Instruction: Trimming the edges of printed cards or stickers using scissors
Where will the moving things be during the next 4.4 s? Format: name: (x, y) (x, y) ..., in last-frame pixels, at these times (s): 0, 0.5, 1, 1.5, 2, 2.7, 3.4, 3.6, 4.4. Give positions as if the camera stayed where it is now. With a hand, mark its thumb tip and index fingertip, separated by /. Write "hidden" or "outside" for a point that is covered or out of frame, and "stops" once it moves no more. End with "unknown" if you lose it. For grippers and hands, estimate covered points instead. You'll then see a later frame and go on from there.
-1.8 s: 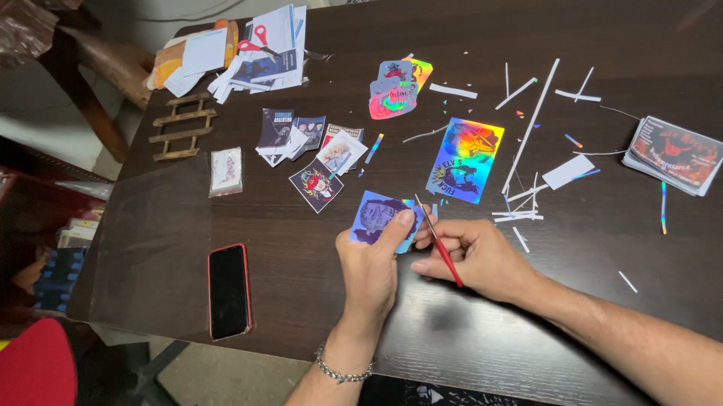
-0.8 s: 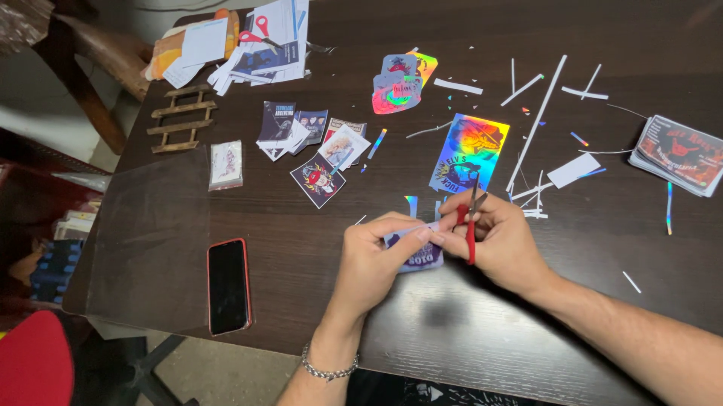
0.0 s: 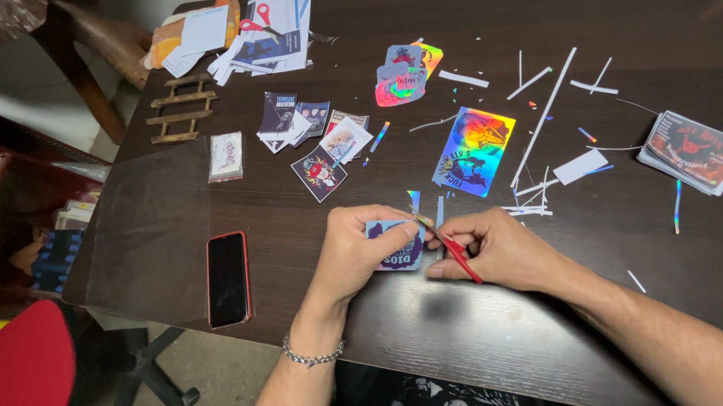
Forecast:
red-handled scissors: (444, 240) (469, 217) (475, 217) (441, 248) (440, 246) (470, 217) (508, 185) (624, 137) (608, 148)
holographic D10S sticker: (395, 245) (408, 257) (390, 237) (387, 243) (390, 246) (406, 252) (426, 214) (419, 199) (401, 82)
left hand: (419, 230)/(418, 227) (422, 251)/(419, 249) (428, 229)/(411, 232) (419, 238)/(416, 233) (420, 245)/(421, 243) (430, 258)/(414, 259) (418, 230)/(419, 235) (410, 214)/(402, 228) (453, 140)/(436, 114)
right hand: (431, 276)/(432, 256) (432, 253)/(436, 209) (438, 242)/(441, 209) (424, 284)/(426, 264) (426, 280)/(430, 265) (432, 252)/(432, 216) (459, 198)/(470, 176) (564, 142)/(573, 127) (561, 163)/(575, 140)

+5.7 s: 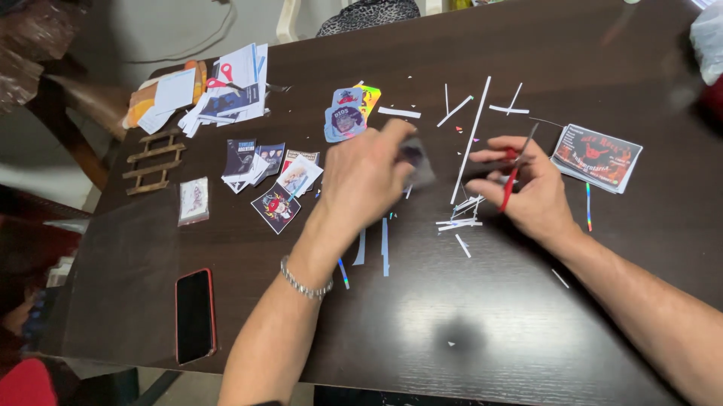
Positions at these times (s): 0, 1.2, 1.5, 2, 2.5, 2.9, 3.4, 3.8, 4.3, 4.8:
red-handled scissors: (516, 166) (470, 184) (457, 192) (450, 196) (456, 194) (453, 199) (439, 207) (406, 248) stops
holographic crowned-man ELVIS sticker sheet: (413, 161) (349, 206) (355, 213) (365, 207) (373, 202) (369, 207) (341, 180) (367, 180) (373, 187) (375, 188)
left hand: (404, 170)/(408, 132) (342, 259)/(338, 267) (315, 250)/(315, 260) (287, 222)/(328, 235) (345, 253)/(341, 259) (344, 257)/(345, 241) (336, 192)/(335, 197) (364, 195)/(362, 202) (367, 201)/(365, 209) (370, 205)/(367, 212)
right hand: (467, 188)/(490, 143) (424, 199)/(437, 171) (410, 213)/(424, 188) (409, 213)/(426, 192) (418, 209)/(433, 189) (416, 214)/(430, 195) (406, 230)/(413, 206) (385, 272)/(386, 254) stops

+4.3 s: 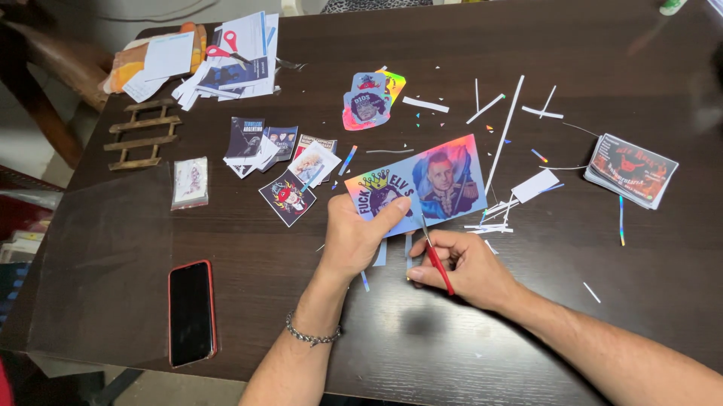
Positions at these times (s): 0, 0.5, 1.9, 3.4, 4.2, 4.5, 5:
red-handled scissors: (433, 253) (432, 254) (431, 259) (429, 207) (434, 200) (548, 131) (561, 144)
holographic crowned-man ELVIS sticker sheet: (416, 186) (417, 187) (421, 192) (408, 105) (415, 80) (433, 39) (474, 160)
left hand: (406, 200)/(402, 209) (409, 204)/(405, 212) (410, 208)/(405, 220) (389, 131)/(384, 147) (393, 112)/(389, 130) (415, 85)/(408, 87) (449, 168)/(452, 140)
right hand: (410, 276)/(410, 257) (412, 276)/(410, 258) (411, 279)/(411, 262) (393, 240)/(393, 214) (394, 236)/(394, 203) (457, 157)/(483, 107) (509, 175)/(522, 135)

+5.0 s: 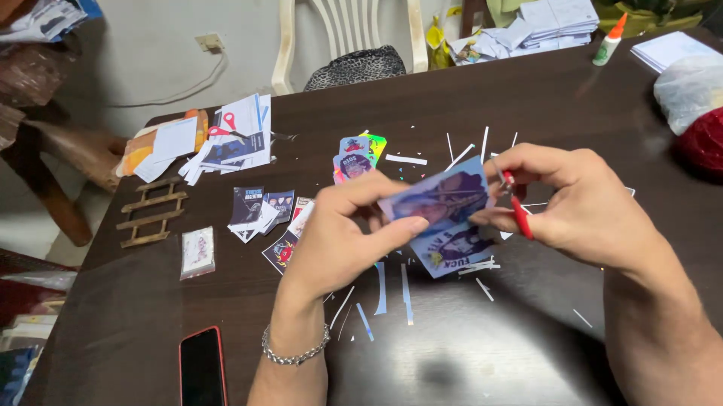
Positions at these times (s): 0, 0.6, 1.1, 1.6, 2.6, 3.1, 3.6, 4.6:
red-handled scissors: (512, 194) (509, 177) (609, 131) (439, 218) (429, 234) (429, 236) (422, 230) (419, 231)
holographic crowned-man ELVIS sticker sheet: (443, 214) (426, 196) (456, 145) (357, 134) (402, 146) (400, 149) stops
left hand: (422, 224)/(422, 200) (402, 185)/(400, 193) (437, 208)/(433, 188) (348, 170)/(353, 164) (386, 180)/(382, 196) (385, 184)/(384, 194) (383, 180)/(384, 188) (384, 181)/(385, 196)
right hand: (475, 223)/(480, 189) (459, 210)/(470, 170) (529, 134)/(556, 120) (410, 258)/(412, 231) (399, 267)/(402, 242) (399, 269)/(391, 232) (394, 261)/(399, 243) (388, 256)/(403, 260)

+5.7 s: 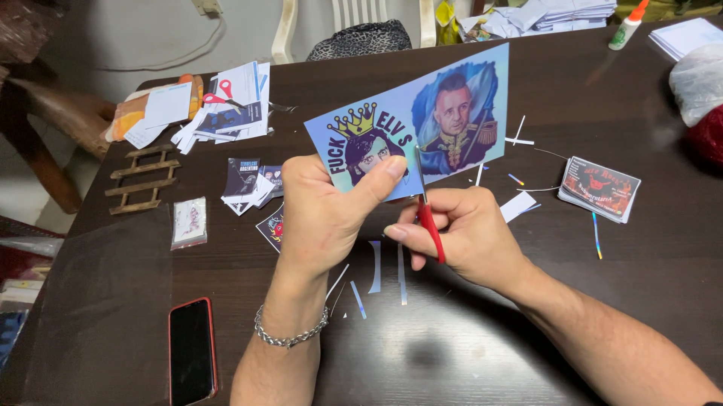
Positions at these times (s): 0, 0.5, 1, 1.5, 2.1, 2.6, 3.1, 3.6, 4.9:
red-handled scissors: (426, 208) (431, 209) (434, 209) (421, 208) (432, 206) (440, 213) stops
holographic crowned-man ELVIS sticker sheet: (411, 125) (417, 131) (425, 138) (405, 146) (407, 157) (419, 163) (420, 173) (417, 172) (393, 188)
left hand: (399, 162)/(397, 168) (406, 167)/(396, 187) (412, 170)/(405, 185) (390, 155)/(388, 169) (397, 160)/(396, 178) (413, 168)/(400, 187) (413, 177)/(407, 190) (412, 179)/(401, 195) (420, 178)/(401, 203)
right hand: (390, 230)/(404, 240) (393, 229)/(408, 239) (399, 228)/(405, 235) (388, 230)/(402, 244) (409, 243)/(402, 245) (404, 234)/(395, 220) (399, 238)/(415, 241) (398, 237)/(409, 242) (413, 227)/(411, 239)

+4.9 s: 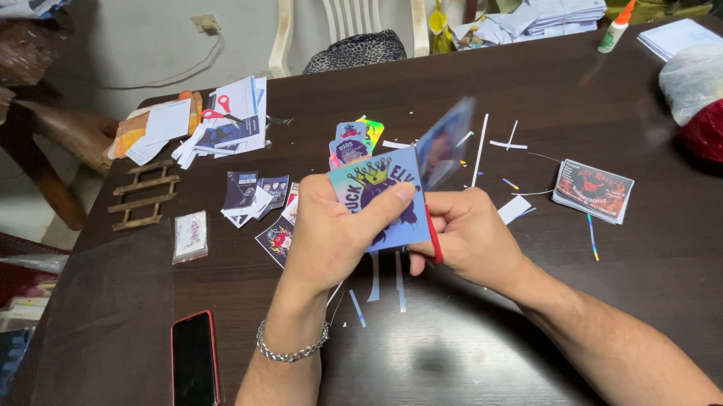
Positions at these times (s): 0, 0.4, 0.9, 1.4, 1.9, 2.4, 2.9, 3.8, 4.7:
red-handled scissors: (430, 223) (450, 160) (471, 153) (486, 153) (504, 138) (480, 148) (486, 149) (481, 155) (478, 162)
holographic crowned-man ELVIS sticker sheet: (382, 198) (373, 176) (385, 160) (393, 147) (380, 149) (388, 149) (395, 139) (390, 146) (386, 149)
uniformed-man portrait sticker: (445, 143) hidden hidden hidden (387, 197) (387, 197) (387, 197) (387, 197) hidden
left hand: (407, 188)/(390, 212) (396, 172)/(390, 181) (323, 127)/(366, 161) (400, 213)/(382, 201) (371, 167)/(359, 192) (380, 163)/(368, 188) (382, 193)/(372, 201) (325, 134)/(347, 145) (402, 183)/(391, 178)
right hand: (405, 235)/(403, 247) (416, 183)/(411, 191) (416, 189)/(432, 160) (422, 180)/(444, 155) (448, 154)/(456, 141) (423, 181)/(438, 155) (426, 175)/(446, 148) (422, 181)/(442, 156) (420, 184)/(440, 160)

